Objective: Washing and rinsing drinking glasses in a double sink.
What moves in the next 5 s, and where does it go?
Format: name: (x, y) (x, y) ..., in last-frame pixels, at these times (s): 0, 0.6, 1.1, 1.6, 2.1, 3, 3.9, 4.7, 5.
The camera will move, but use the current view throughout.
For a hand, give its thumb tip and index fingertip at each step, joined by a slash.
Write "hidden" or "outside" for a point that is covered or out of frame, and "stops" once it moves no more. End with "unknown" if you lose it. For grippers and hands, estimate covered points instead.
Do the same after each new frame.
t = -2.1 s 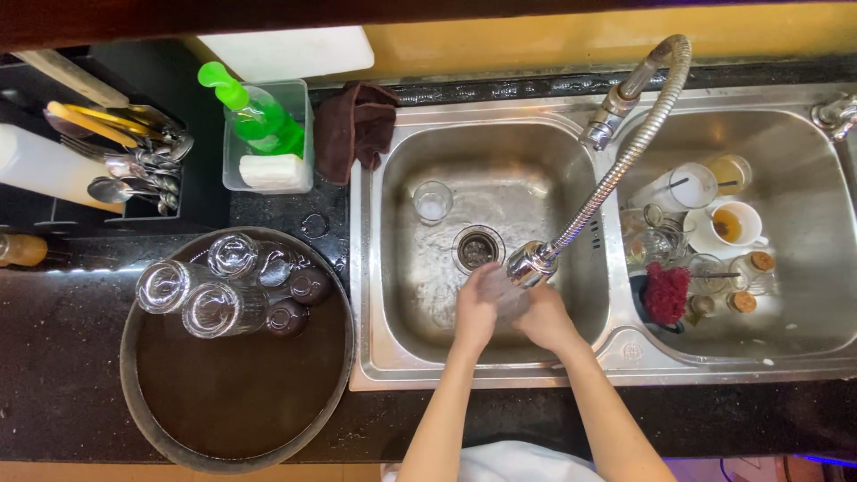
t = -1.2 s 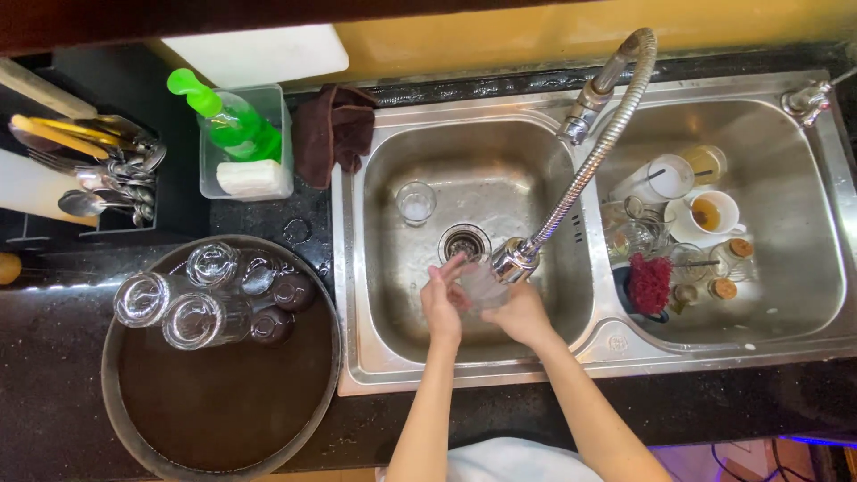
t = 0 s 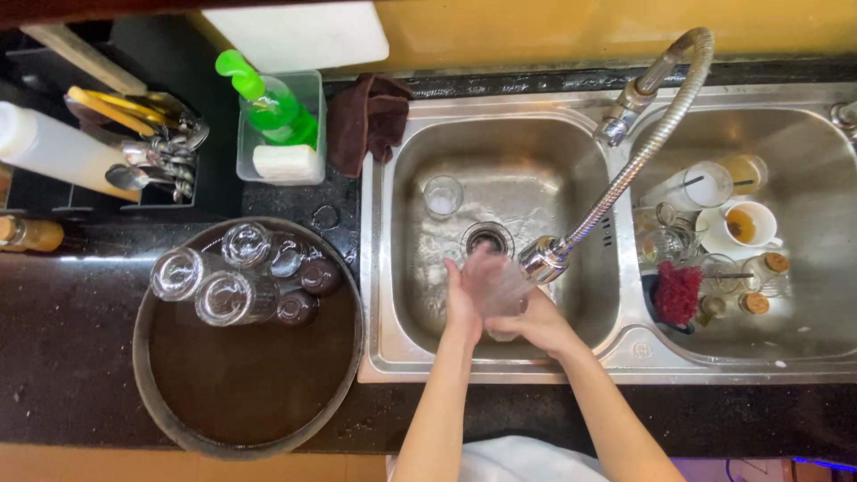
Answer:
clear drinking glass: (498, 295) (501, 288) (501, 285) (496, 287) (379, 333) (154, 330) (138, 324) stops
clear drinking glass: (442, 197) (442, 197) (442, 197) (442, 197) (442, 197) (442, 197) (442, 197) (496, 279) (514, 281)
left hand: (440, 258)/(481, 243) (461, 261)/(492, 260) (470, 267)/(492, 270) (486, 291)/(478, 280) (383, 355)/(331, 331) (123, 353)/(81, 369) (168, 398)/(169, 394) (471, 297)/(447, 268) (505, 302)/(479, 255)
right hand: (489, 317)/(504, 276) (492, 315)/(495, 290) (496, 306)/(508, 286) (506, 288)/(494, 281) (404, 306)/(406, 348) (186, 376)/(159, 343) (436, 212)/(442, 212) (502, 270)/(497, 272) (528, 285)/(524, 295)

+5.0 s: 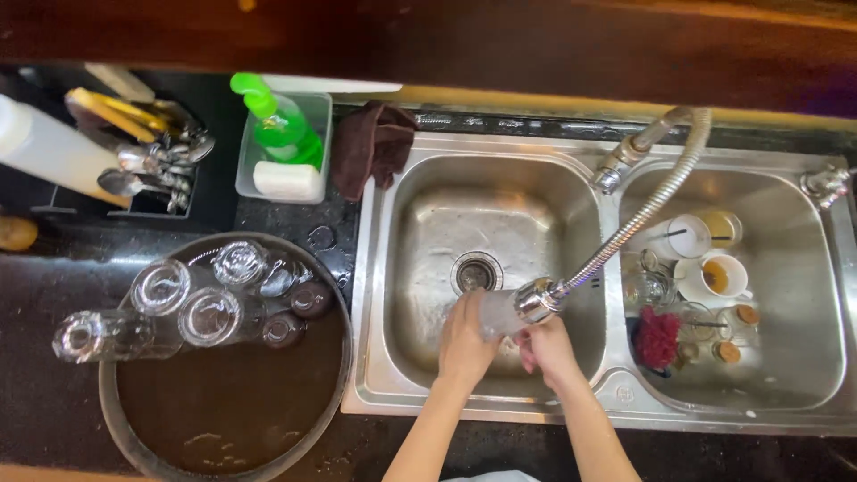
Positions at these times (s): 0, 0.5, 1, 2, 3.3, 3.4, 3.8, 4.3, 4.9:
clear drinking glass: (503, 313) (495, 314) (498, 325) (488, 327) (478, 316) (476, 313) (490, 307) (513, 319) (487, 319)
left hand: (499, 338)/(477, 289) (510, 346)/(483, 298) (503, 311)/(491, 296) (440, 296)/(465, 293) (451, 295)/(475, 296) (452, 294)/(481, 302) (469, 294)/(454, 282) (453, 298)/(490, 301) (452, 306)/(461, 304)
right hand: (522, 321)/(518, 331) (525, 321)/(515, 328) (486, 363)/(504, 327) (507, 326)/(495, 324) (476, 352)/(488, 305) (477, 351)/(476, 307) (487, 346)/(491, 321) (496, 354)/(502, 322) (513, 330)/(503, 315)

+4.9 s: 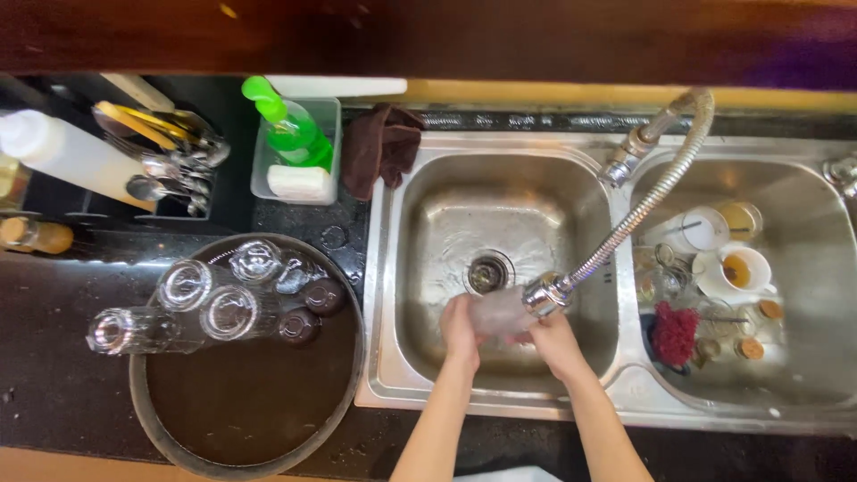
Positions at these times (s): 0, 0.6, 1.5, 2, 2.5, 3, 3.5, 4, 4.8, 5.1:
clear drinking glass: (502, 313) (505, 326) (496, 308) (494, 307) (502, 306) (514, 320) (513, 311) (516, 324) (510, 318) (509, 315)
left hand: (465, 298)/(475, 296) (474, 302)/(481, 301) (450, 297)/(460, 292) (450, 295)/(461, 292) (457, 302)/(469, 300) (498, 286)/(501, 289) (535, 309)/(503, 278) (463, 281)/(499, 275) (474, 289)/(491, 286) (475, 293)/(488, 292)
right hand: (525, 321)/(516, 307) (520, 313)/(518, 300) (500, 322)/(485, 318) (525, 308)/(513, 312) (525, 307)/(519, 303) (512, 332)/(507, 321) (500, 347)/(509, 336) (513, 350)/(520, 327) (509, 330)/(502, 322) (512, 316)/(500, 318)

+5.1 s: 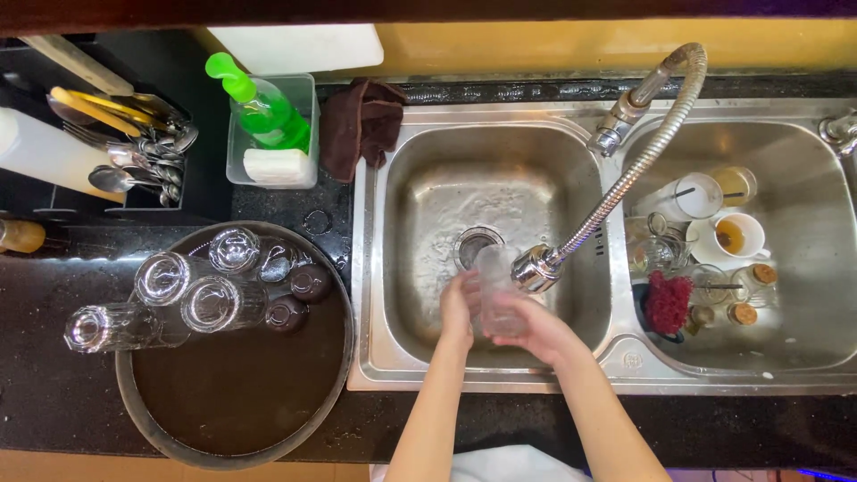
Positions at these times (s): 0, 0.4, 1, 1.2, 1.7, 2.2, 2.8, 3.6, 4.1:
clear drinking glass: (498, 295) (507, 299) (504, 310) (501, 307) (489, 288) (484, 279) (478, 283) (483, 289) (485, 291)
left hand: (463, 274)/(476, 273) (477, 276)/(488, 271) (469, 281)/(481, 276) (467, 276)/(481, 272) (464, 262)/(485, 265) (449, 269)/(466, 268) (439, 267)/(464, 269) (446, 267)/(469, 266) (450, 265)/(448, 260)
right hand: (501, 296)/(489, 298) (499, 337)/(494, 304) (497, 341)/(499, 301) (500, 320)/(497, 309) (504, 281)/(487, 293) (483, 297)/(486, 268) (495, 299)/(488, 279) (488, 296)/(484, 276) (499, 297)/(487, 285)

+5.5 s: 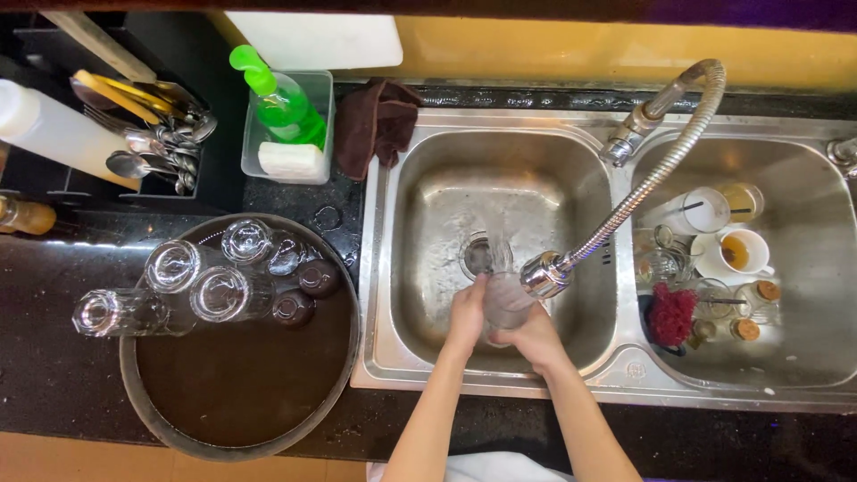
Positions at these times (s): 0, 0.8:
left hand: (483, 275)/(500, 292) (456, 284)/(463, 282)

